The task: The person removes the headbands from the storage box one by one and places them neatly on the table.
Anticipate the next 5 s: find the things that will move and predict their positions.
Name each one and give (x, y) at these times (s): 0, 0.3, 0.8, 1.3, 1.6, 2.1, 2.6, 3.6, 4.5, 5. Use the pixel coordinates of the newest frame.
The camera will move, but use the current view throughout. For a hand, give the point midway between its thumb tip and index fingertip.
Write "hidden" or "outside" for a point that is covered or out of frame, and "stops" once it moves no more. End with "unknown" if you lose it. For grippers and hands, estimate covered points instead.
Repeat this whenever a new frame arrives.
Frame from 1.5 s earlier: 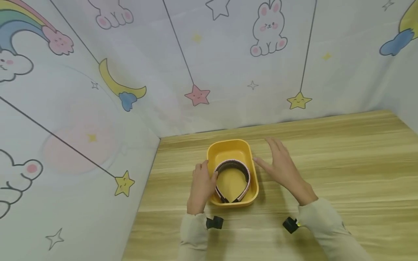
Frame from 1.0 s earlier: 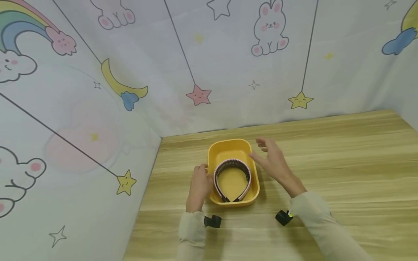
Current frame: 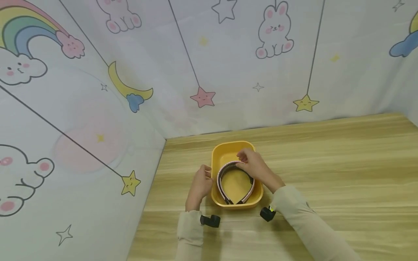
pink toothed headband: (236, 182) (236, 182) (236, 180) (239, 172) (240, 169) (248, 162) (256, 156) (267, 149) (273, 146) (273, 150)
right hand: (233, 159) (234, 159) (234, 157) (237, 150) (239, 147) (247, 142) (255, 136) (266, 130) (271, 130) (270, 134)

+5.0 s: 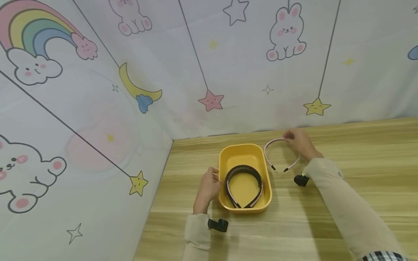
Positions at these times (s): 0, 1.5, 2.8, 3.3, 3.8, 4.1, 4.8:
right hand: (279, 138) (278, 142) (269, 137) (262, 138) (251, 147) (245, 151) (239, 157)

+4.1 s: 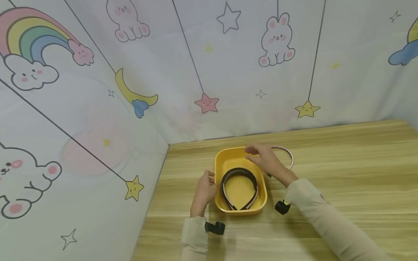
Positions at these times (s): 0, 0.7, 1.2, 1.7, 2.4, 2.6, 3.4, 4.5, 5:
black toothed headband: (239, 188) (239, 188) (239, 188) (239, 188) (239, 187) (239, 186) (241, 178) (255, 163) (263, 160)
right hand: (241, 153) (235, 159) (234, 164) (233, 167) (234, 166) (233, 165) (236, 155) (247, 142) (255, 140)

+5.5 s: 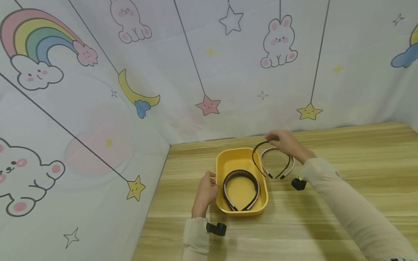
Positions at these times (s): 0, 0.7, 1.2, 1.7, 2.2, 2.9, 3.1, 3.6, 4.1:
black toothed headband: (271, 159) (282, 159) (288, 161) (297, 161) (302, 160) (311, 161) (312, 161) (315, 162) (315, 163)
right hand: (262, 140) (274, 140) (279, 142) (286, 143) (292, 143) (301, 143) (303, 144) (306, 145) (307, 146)

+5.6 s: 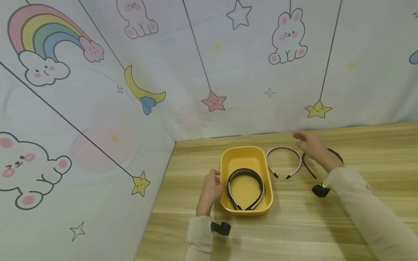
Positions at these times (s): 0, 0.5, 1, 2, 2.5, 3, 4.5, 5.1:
right hand: (289, 138) (266, 145) (249, 156) (241, 166) (242, 167) (242, 168) (240, 167) (241, 163)

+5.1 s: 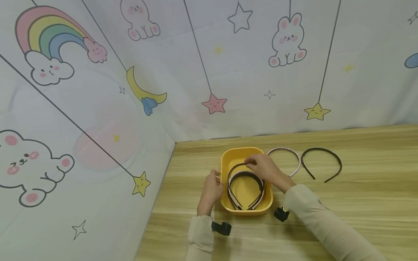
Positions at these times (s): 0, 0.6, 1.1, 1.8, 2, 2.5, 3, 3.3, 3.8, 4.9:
black toothed headband: (246, 185) (250, 180) (257, 176) (272, 178) (275, 179) (285, 183) (291, 188) (292, 194) (291, 199) (290, 200)
right hand: (241, 164) (245, 159) (253, 155) (266, 157) (270, 158) (279, 162) (286, 168) (288, 174) (286, 178) (283, 178)

